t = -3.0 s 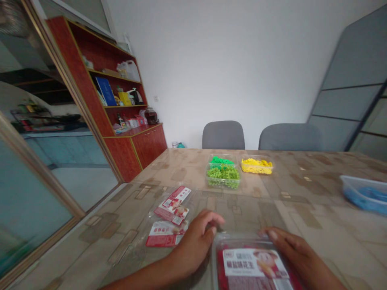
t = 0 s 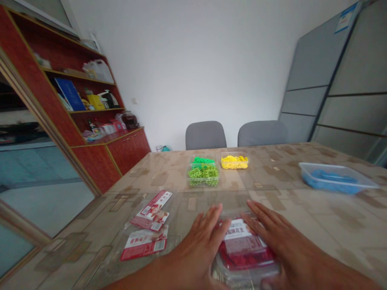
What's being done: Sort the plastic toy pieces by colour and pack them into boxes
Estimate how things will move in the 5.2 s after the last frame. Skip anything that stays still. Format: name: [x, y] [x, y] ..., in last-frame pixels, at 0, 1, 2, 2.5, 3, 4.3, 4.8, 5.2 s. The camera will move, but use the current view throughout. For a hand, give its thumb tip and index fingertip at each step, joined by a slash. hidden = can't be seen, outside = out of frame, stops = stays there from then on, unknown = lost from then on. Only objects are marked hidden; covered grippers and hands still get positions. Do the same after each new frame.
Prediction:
lidded clear box of red pieces: [243, 248] [250, 240] [349, 205] [336, 200] [319, 193] stops
clear box of lime green pieces: [203, 176] [203, 176] [203, 176] [203, 176] [203, 176] [203, 176] [203, 176] [206, 204]
left hand: outside/[229, 222] outside/[233, 219] [351, 237]/[317, 191] unknown
right hand: [268, 284]/[244, 219] [269, 275]/[240, 219] [366, 218]/[347, 196] unknown

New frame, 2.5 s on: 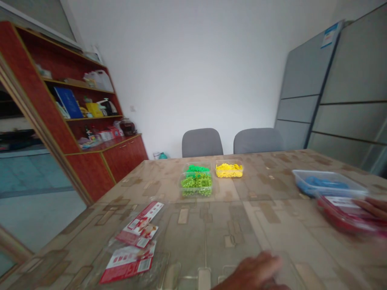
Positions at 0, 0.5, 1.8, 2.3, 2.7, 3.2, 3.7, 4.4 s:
lidded clear box of red pieces: [325, 216] [301, 210] stops
clear box of lime green pieces: [197, 185] [197, 185] [197, 185] [195, 186] [198, 218] [190, 234] stops
clear lid with red and white label: [143, 220] [143, 220] [138, 217] [139, 218] [137, 222] [138, 226] [133, 230] [137, 247]

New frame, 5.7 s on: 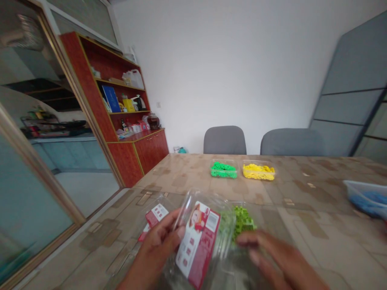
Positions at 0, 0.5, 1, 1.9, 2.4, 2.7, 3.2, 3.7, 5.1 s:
clear box of lime green pieces: [237, 226] [237, 226] [233, 231] [258, 254] [264, 256] [263, 258] [266, 261] [275, 267] [276, 272]
clear lid with red and white label: [198, 242] [231, 225] [230, 222] [253, 248] [259, 256] [260, 257] [260, 258] [267, 259] [262, 253]
left hand: [188, 226]/[191, 213] [223, 202]/[229, 201] [209, 206]/[208, 198] [225, 228]/[222, 225] [229, 232]/[226, 235] [227, 232]/[221, 237] [232, 243]/[230, 215] outside/[271, 246] outside/[265, 253]

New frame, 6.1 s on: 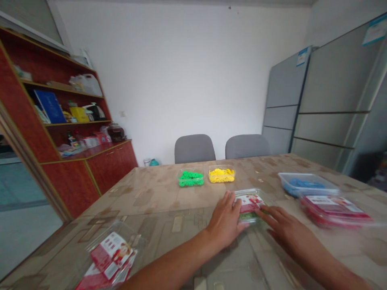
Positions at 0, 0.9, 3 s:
clear box of lime green pieces: [249, 209] [269, 187] [263, 188]
clear lid with red and white label: [249, 202] [269, 180] [262, 181]
left hand: [250, 228]/[242, 201] [226, 281]/[235, 252] [192, 186]/[191, 181]
right hand: [271, 227]/[255, 212] [291, 192]/[276, 186] [204, 185]/[202, 182]

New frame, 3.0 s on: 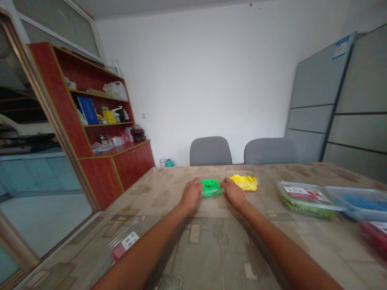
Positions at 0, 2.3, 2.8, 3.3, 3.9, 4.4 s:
clear box of dark green pieces: [210, 188] outside outside outside outside outside
clear lid with red and white label: [126, 246] [132, 258] [175, 289] outside outside outside
left hand: [210, 191]/[210, 185] [111, 228]/[115, 212] [144, 250]/[149, 227] outside/[190, 266] outside/[184, 271] outside/[184, 270]

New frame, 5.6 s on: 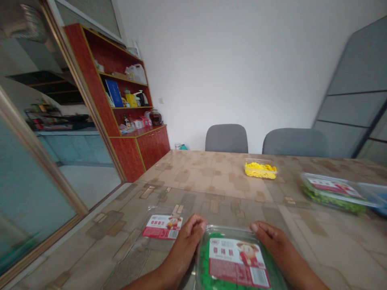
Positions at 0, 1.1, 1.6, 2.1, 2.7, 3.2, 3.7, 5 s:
clear box of dark green pieces: [236, 264] hidden [242, 268] [239, 255] [334, 222] [335, 216] [340, 217] [340, 217]
clear lid with red and white label: [237, 260] hidden [241, 266] [239, 253] [335, 212] [340, 210] stops

